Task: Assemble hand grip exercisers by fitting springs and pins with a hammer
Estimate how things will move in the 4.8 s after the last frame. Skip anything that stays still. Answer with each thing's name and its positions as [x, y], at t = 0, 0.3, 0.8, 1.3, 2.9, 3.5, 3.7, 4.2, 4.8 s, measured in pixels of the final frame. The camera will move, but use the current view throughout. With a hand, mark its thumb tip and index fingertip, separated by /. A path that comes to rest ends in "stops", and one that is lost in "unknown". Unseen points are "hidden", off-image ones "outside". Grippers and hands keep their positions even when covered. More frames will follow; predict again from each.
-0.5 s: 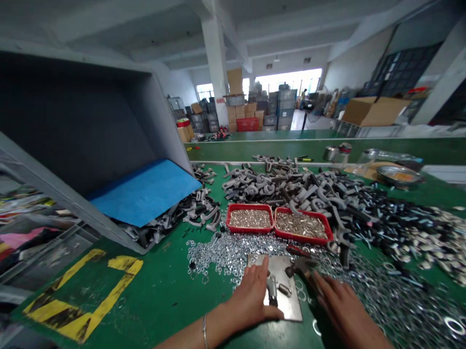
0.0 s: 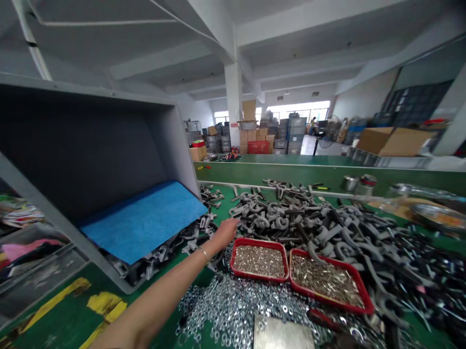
wooden-handled claw hammer: [345, 341] [345, 341] [345, 341] [345, 341] [345, 341] [345, 341] [345, 341] [345, 341] outside
hooked grey-black grip handle: hidden [257, 213] outside outside outside outside outside outside outside
left hand: [237, 228]/[243, 221] [254, 219]/[260, 211] outside outside unknown

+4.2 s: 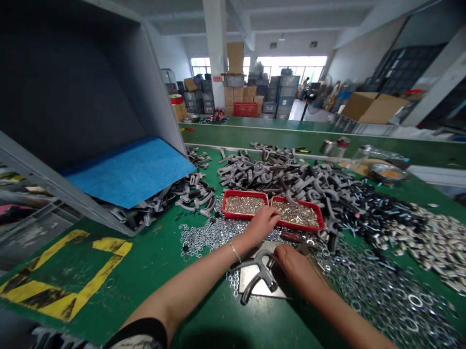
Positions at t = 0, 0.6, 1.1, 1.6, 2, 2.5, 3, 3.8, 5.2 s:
wooden-handled claw hammer: [316, 268] [317, 269] [313, 275] [326, 281] [313, 284] stops
red-handled pliers: [291, 238] [291, 238] [291, 238] [291, 238] [291, 236] [279, 248] [279, 250] [267, 248] [266, 236]
grey-black grip handle with fitted spring: [262, 269] [265, 275] [264, 273] [256, 278] [253, 277] [252, 285] stops
hooked grey-black grip handle: [257, 277] [254, 278] [256, 270] [267, 278] [269, 280] [271, 284] stops
steel coil spring: [271, 263] [270, 263] [272, 262] [264, 260] [258, 258] [259, 256] stops
left hand: [277, 217]/[280, 216] [262, 258]/[259, 262] [261, 281]/[259, 243] [260, 264]/[254, 241] [257, 285]/[255, 263] [260, 283]/[256, 264] [260, 284]/[256, 264] [260, 285]/[256, 265] [260, 284]/[257, 262]
right hand: [278, 256]/[277, 261] [320, 276]/[326, 281] [305, 289]/[293, 263] [313, 266]/[310, 263] [306, 243]/[299, 239] [270, 252]/[271, 251] [271, 254]/[273, 254] [262, 254]/[264, 257] [267, 240]/[261, 250]

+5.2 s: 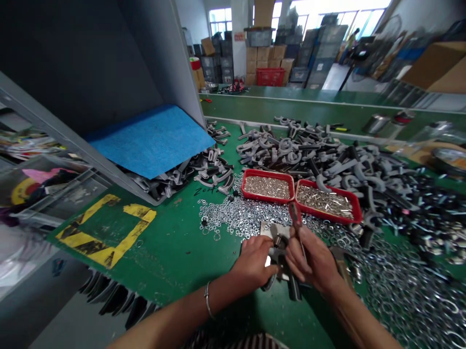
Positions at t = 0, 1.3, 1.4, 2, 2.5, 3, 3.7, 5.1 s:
wooden-handled claw hammer: [346, 278] [346, 278] [346, 278] [346, 278] [346, 278] [346, 278] [346, 278] [325, 275]
red-handled pliers: [296, 225] [324, 236] stops
grey-black grip handle with fitted spring: [273, 268] [275, 259] [275, 259] [274, 264] [272, 267] [273, 258] stops
hooked grey-black grip handle: [289, 273] [286, 263] [286, 263] [286, 263] [286, 263] [287, 266] [287, 256] [290, 267]
left hand: [280, 270]/[278, 248] [248, 213]/[252, 213] [247, 227]/[251, 227] [280, 253]/[278, 253] [286, 259]/[280, 258] [276, 211]/[276, 212] [263, 188]/[260, 182] [257, 230]/[258, 236]
right hand: [297, 230]/[287, 238] [276, 192]/[278, 189] [276, 193]/[277, 189] [278, 184]/[279, 181] [317, 242]/[317, 244] [290, 260]/[288, 263] [286, 260]/[276, 255] [322, 289]/[313, 283]

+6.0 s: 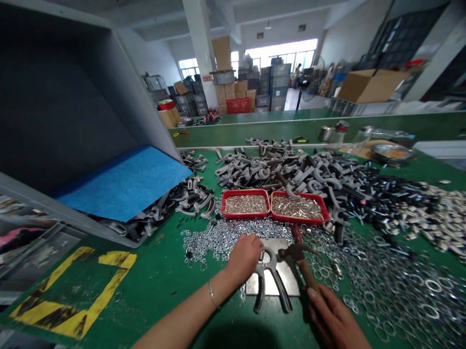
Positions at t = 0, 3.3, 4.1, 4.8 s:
wooden-handled claw hammer: [309, 279] hidden [298, 275] [298, 275]
grey-black grip handle with fitted spring: [260, 272] [147, 285] stops
hooked grey-black grip handle: [276, 274] [163, 279] stops
grey-black slotted grip handle: hidden [213, 266] [229, 312] [249, 325]
steel coil spring: [261, 255] [152, 267] stops
steel coil spring: hidden hidden [249, 311] [274, 312]
left hand: [262, 247]/[262, 252] [205, 268]/[215, 257] [245, 306]/[248, 298] [256, 325]/[264, 307]

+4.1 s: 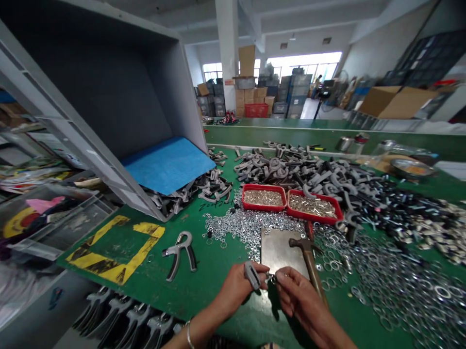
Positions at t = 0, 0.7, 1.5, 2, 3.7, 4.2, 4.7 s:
grey-black slotted grip handle: [253, 278] [269, 290] [272, 276] [275, 279] [294, 269] [302, 261] [297, 255]
steel coil spring: [272, 278] [294, 281] [296, 268] [292, 275] [287, 249] [294, 244] [287, 234]
left hand: [268, 274]/[268, 271] [276, 291]/[283, 279] [279, 276]/[274, 261] [284, 283]/[280, 270] [299, 253]/[296, 252] [306, 243]/[300, 255] [298, 234]/[297, 245]
right hand: [280, 273]/[280, 281] [296, 278]/[296, 282] [293, 267]/[295, 266] [288, 271]/[290, 268] [306, 281]/[298, 263] [363, 215]/[367, 211] [375, 221]/[370, 216]

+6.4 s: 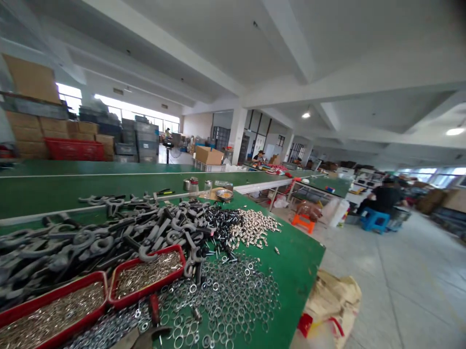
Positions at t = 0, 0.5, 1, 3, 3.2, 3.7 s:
wooden-handled claw hammer: [144, 341] [144, 341] [144, 341] outside outside outside

